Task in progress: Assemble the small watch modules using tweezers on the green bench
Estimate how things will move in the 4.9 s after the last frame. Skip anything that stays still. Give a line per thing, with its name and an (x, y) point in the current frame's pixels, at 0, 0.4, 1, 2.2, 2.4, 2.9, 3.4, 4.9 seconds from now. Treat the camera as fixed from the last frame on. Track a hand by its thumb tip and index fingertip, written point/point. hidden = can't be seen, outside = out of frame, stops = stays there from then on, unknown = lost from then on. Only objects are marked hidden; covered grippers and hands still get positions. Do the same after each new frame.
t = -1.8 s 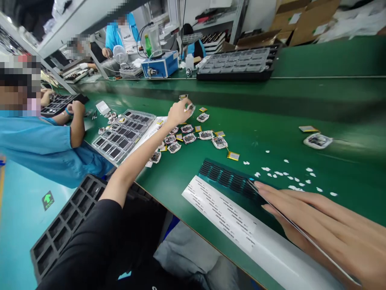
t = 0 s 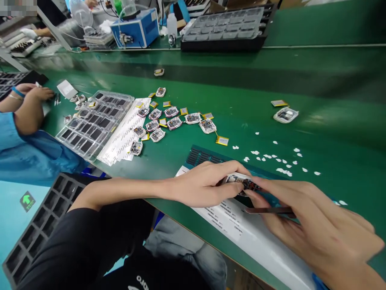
metal tweezers: (268, 210) (252, 219) (267, 195) (264, 184) (264, 191) (262, 182) (262, 197) (265, 184)
white watch module with battery: (241, 182) (236, 183) (236, 177) (239, 178) (232, 179) (230, 178) (230, 180) (236, 193)
left hand: (251, 191)/(250, 189) (242, 189)/(246, 193) (244, 178)/(243, 177) (237, 184)/(245, 176) (239, 185)/(242, 176) (235, 184)/(239, 173) (236, 188)/(237, 177) (236, 203)/(259, 174)
right hand: (255, 185)/(253, 168) (260, 197)/(242, 195) (250, 187)/(250, 181) (245, 184)/(251, 178) (246, 185)/(246, 181) (244, 184)/(244, 182) (259, 185)/(240, 171) (246, 185)/(249, 199)

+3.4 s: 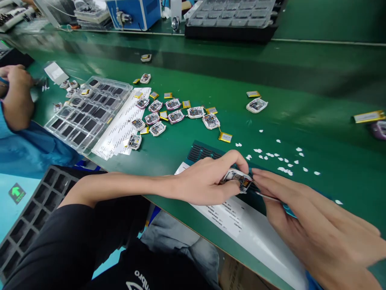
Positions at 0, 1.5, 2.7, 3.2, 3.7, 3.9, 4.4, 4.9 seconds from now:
metal tweezers: (268, 197) (273, 184) (291, 196) (284, 191) (278, 187) (277, 181) (344, 168) (312, 180)
white watch module with battery: (238, 180) (244, 194) (243, 199) (245, 197) (243, 197) (242, 196) (242, 203) (239, 202)
left hand: (240, 186)/(242, 175) (239, 202)/(264, 173) (252, 196)/(254, 191) (261, 196)/(254, 194) (254, 201)/(252, 191) (242, 205)/(247, 190) (242, 218)/(255, 204) (244, 218)/(247, 202)
right hand: (264, 184)/(249, 170) (254, 185)/(253, 198) (286, 190)/(271, 216) (268, 194)/(258, 212) (260, 194)/(255, 214) (266, 183)/(254, 202) (324, 162)/(291, 181) (271, 177)/(256, 196)

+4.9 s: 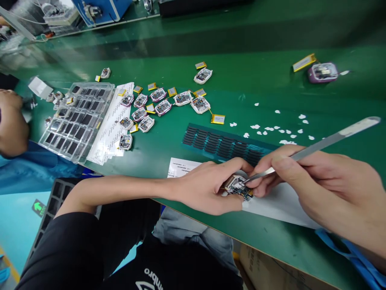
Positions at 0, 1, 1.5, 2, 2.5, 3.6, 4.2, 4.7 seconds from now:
metal tweezers: (311, 150) (302, 149) (302, 150) (303, 149) (302, 149) hidden (326, 138) (329, 155)
white watch module with battery: (238, 186) (237, 185) (236, 186) (236, 185) (236, 186) (241, 147) (234, 142) (245, 170)
left hand: (244, 203)/(246, 185) (243, 203)/(245, 183) (241, 202)/(246, 183) (244, 203)/(249, 183) (242, 202)/(249, 184) (234, 152)/(240, 146) (227, 143)/(229, 144) (240, 168)/(248, 166)

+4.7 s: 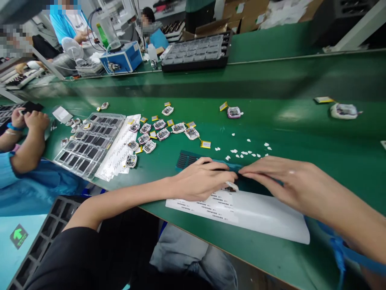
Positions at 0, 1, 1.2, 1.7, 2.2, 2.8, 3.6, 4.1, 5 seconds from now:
metal tweezers: (275, 173) (274, 204) (260, 213) (253, 217) (249, 217) (241, 219) (253, 211) (251, 213) (259, 231)
white watch module with battery: (230, 186) (213, 159) (206, 157) (201, 160) (202, 164) (201, 164) (201, 159) (201, 162) (154, 103)
left hand: (225, 184)/(233, 184) (220, 162)/(213, 161) (218, 161)/(202, 163) (224, 165)/(202, 166) (220, 174)/(201, 170) (220, 172)/(204, 171) (225, 166)/(208, 157) (223, 167)/(210, 159) (155, 112)/(151, 106)
right hand: (252, 171)/(238, 175) (266, 194)/(241, 174) (252, 198)/(236, 177) (250, 208)/(225, 182) (246, 210)/(222, 182) (249, 213)/(217, 187) (248, 212)/(222, 185) (239, 196)/(217, 180) (246, 199)/(224, 198)

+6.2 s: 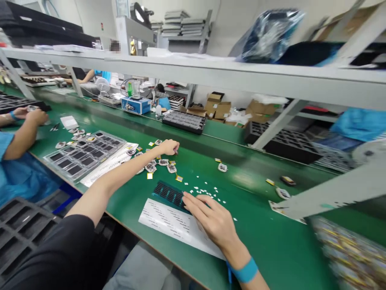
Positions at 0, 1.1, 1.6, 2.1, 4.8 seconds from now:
metal tweezers: hidden (194, 213) (191, 223) (197, 220) (200, 213)
purple watch module with battery: (176, 150) (181, 200) (178, 196) (176, 190) (173, 186)
left hand: (183, 151)/(181, 147) (186, 199)/(190, 201) (182, 195)/(187, 199) (185, 197)/(190, 198) (184, 196)/(183, 194)
right hand: (189, 208)/(182, 200) (181, 211)/(184, 198) (180, 219)/(182, 205) (185, 211)/(186, 200) (201, 197)/(195, 188)

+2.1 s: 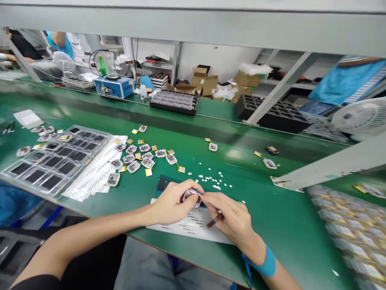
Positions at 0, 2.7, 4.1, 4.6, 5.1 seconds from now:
metal tweezers: (215, 220) (214, 208) hidden (210, 192) (239, 231)
purple watch module with battery: (192, 197) (186, 192) (184, 192) (190, 197) (195, 213)
left hand: (198, 196)/(203, 195) (197, 195)/(194, 191) (190, 195)/(187, 193) (197, 206)/(196, 200) (195, 218)/(199, 219)
right hand: (199, 211)/(199, 198) (211, 188)/(204, 180) unknown

